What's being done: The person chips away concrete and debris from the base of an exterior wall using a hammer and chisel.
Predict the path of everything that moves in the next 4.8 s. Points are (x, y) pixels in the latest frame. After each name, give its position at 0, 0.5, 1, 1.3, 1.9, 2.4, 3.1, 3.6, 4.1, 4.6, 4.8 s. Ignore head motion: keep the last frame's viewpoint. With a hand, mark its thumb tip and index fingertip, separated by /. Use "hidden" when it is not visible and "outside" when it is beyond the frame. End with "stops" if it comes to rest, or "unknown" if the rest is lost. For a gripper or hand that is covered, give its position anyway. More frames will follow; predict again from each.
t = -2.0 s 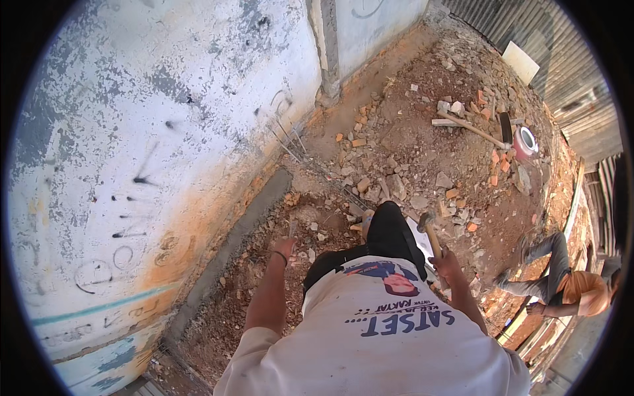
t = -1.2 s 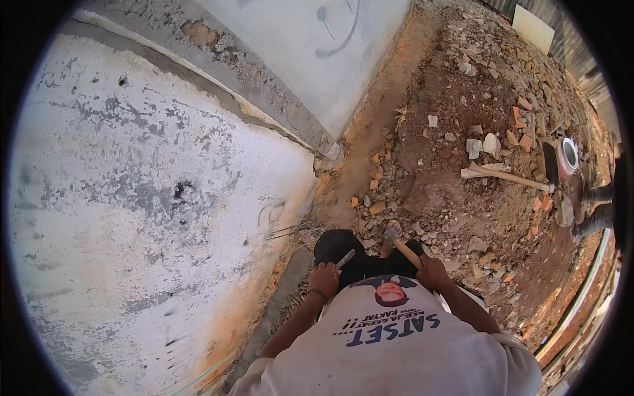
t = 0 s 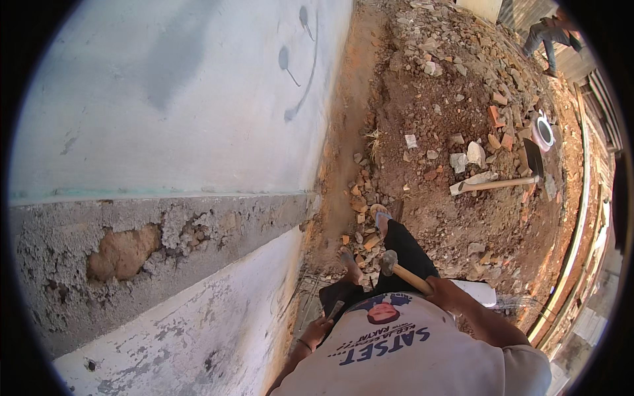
wooden-handled club hammer: (406, 275) (414, 262) (372, 166) (372, 109) (356, 109) (345, 141) (348, 130) (344, 149) (342, 152) (366, 122) (344, 159)
steel chisel: (334, 312) (343, 319) (311, 267) hidden hidden hidden hidden hidden (278, 266) (286, 261) (288, 259)
left hand: (334, 328)/(332, 325) (339, 332)/(336, 336) (318, 264)/(314, 271) (306, 256)/(304, 256) (296, 247)/(272, 249) (285, 241)/(267, 252) (274, 246)/(265, 255) (271, 254)/(262, 262) (267, 255)/(259, 263) (269, 246)/(267, 256) (273, 245)/(271, 255)
right hand: (427, 299)/(430, 287) (433, 289)/(436, 278) (372, 178)/(374, 180) (363, 123)/(363, 120) (356, 122)/(354, 125) (345, 144)/(346, 150) (349, 137)/(350, 143) (345, 151)/(346, 157) (344, 153)/(346, 156) (354, 139)/(354, 143) (344, 167)/(347, 170)

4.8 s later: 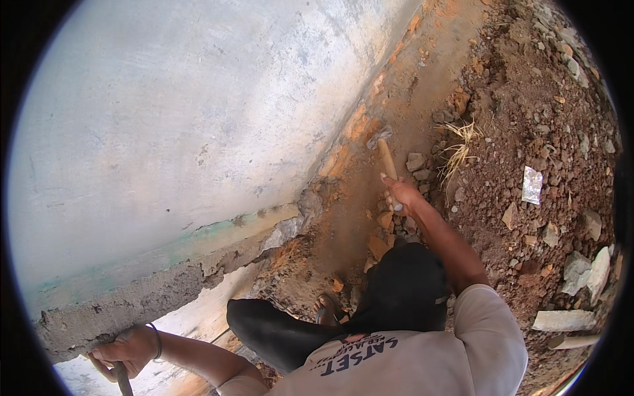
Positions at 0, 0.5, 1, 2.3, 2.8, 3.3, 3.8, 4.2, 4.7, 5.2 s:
wooden-handled club hammer: (387, 159) (370, 174) (487, 93) (410, 89) (481, 53) (485, 27) (441, 46) (413, 126) (349, 209) (345, 209)
steel chisel: (122, 377) (119, 372) hidden hidden hidden hidden hidden hidden (121, 383) (119, 395)
left hand: (96, 349)/(95, 359) (93, 353)/(92, 354) (95, 365)/(87, 357) (99, 360)/(97, 365) (97, 329)/(96, 354) (95, 357)/(96, 361) (94, 361)/(94, 363) (98, 349)/(95, 356) (92, 354)/(90, 358) (93, 356)/(88, 356)
right hand: (383, 176)/(386, 184) (367, 190)/(374, 198) (445, 92)/(443, 97) (409, 99)/(414, 105) (447, 69)/(443, 74) (466, 44)/(456, 53) (434, 69)/(427, 80) (412, 133)/(407, 146) (360, 220)/(364, 229) (354, 229)/(363, 229)

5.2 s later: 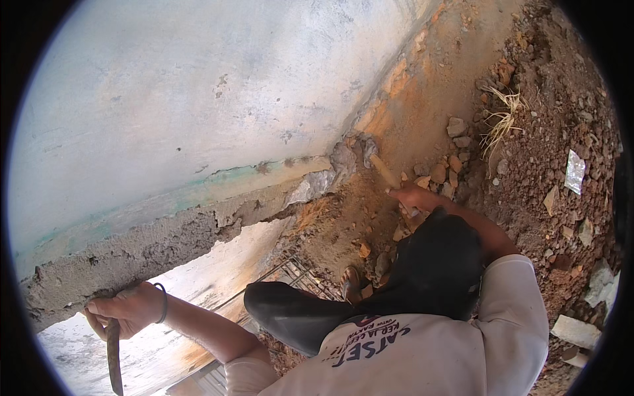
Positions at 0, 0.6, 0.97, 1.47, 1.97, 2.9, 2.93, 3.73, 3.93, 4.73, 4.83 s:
wooden-handled club hammer: (381, 168) (435, 156) (447, 198) (360, 296) (356, 295) (366, 292) (364, 284) (368, 294) (354, 220) (354, 211) (343, 227)
steel chisel: (113, 351) (330, 248) (336, 212) (336, 207) (335, 204) (335, 204) (333, 205) (336, 203) (332, 194) (334, 198) (325, 199)
left hand: (90, 308)/(87, 308) (330, 246)/(342, 252) (331, 203)/(341, 205) (329, 200)/(338, 202) (328, 198)/(336, 197) (325, 199)/(329, 198) (325, 198)/(329, 198) (326, 197)/(332, 197) (330, 196)/(338, 199) (327, 194)/(336, 194) (321, 201)/(330, 201)
right hand: (389, 191)/(398, 192) (432, 190)/(441, 173) (452, 211)/(453, 197) (371, 277)/(357, 273) (354, 269)/(345, 265) (361, 270)/(348, 260) (361, 267)/(348, 257) (364, 274)/(350, 265) (375, 223)/(371, 210) (373, 224)/(372, 212) (362, 236)/(358, 223)

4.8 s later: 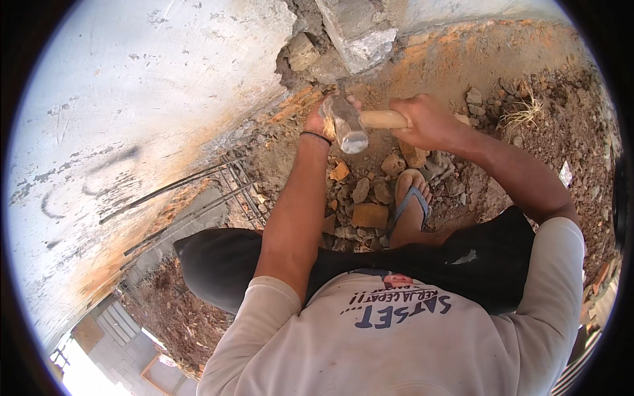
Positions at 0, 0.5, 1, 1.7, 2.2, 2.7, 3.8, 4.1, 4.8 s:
wooden-handled club hammer: (374, 120) (376, 175) (375, 201) (381, 147) (387, 133) (387, 134) (403, 207) (384, 182) (389, 127)
steel chisel: (338, 91) (343, 104) (344, 107) (351, 109) (350, 105) (350, 99) (357, 111) (355, 112) (352, 103)
left hand: (332, 91)/(342, 95) (338, 90)/(346, 94) (336, 93)/(345, 98) (346, 97)/(351, 102) (346, 101)/(351, 104) (344, 94)/(349, 97) stops
right hand: (398, 138)/(397, 122) (401, 160)/(393, 147) (395, 175)/(387, 159) (407, 149)/(407, 136) (412, 141)/(411, 132) (412, 135)/(412, 124) (398, 180)/(396, 169) (403, 169)/(397, 156) (415, 132)/(409, 120)

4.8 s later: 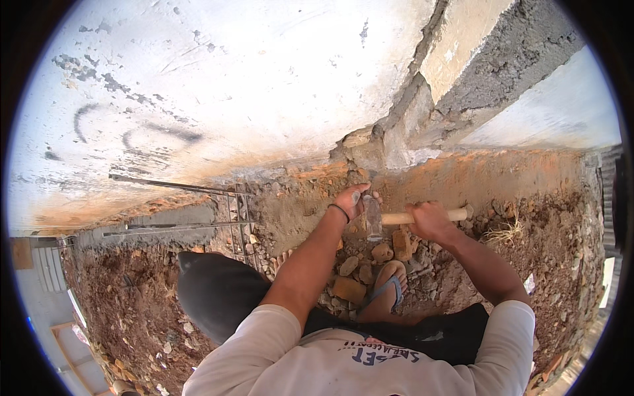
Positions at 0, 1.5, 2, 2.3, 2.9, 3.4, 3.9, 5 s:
wooden-handled club hammer: (394, 219) (388, 294) (395, 257) (384, 282) (394, 219) (392, 218) (394, 228) (395, 234)
right hand: (414, 229)/(413, 217) (403, 267)/(399, 257) (402, 245)/(401, 235) (399, 261)/(399, 253) (409, 231)/(411, 221) (409, 225)/(411, 216) (410, 236)/(413, 225) (403, 233)/(405, 226)

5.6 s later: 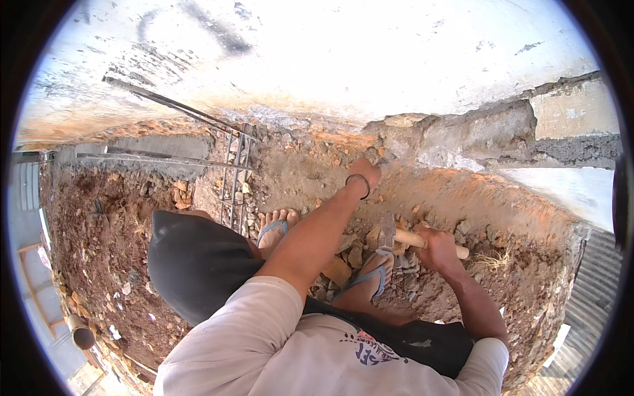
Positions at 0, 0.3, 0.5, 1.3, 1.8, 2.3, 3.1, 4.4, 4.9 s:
wooden-handled club hammer: (407, 238) (422, 237) (425, 239) (431, 248) (404, 247) (388, 231) (382, 250) (372, 213) (362, 236)
steel chisel: (382, 161) (377, 158) (376, 166) (391, 173) (386, 179) (380, 176) (390, 173) (387, 161) (384, 164)
left hand: (377, 166)/(370, 175) (375, 165)/(366, 173) (374, 175)/(364, 184) (388, 179)/(386, 189) (389, 175)/(388, 181) (388, 170)/(385, 176) (390, 162)/(388, 169) (396, 147)/(394, 150) (391, 153)/(392, 157)
right hand: (415, 248)/(418, 237) (430, 247)/(434, 240) (432, 250)/(438, 242) (438, 260)/(444, 251) (421, 258)/(423, 248) (409, 242)/(412, 233) (404, 263)/(406, 250) (375, 235)/(399, 219) (364, 256)/(392, 231)

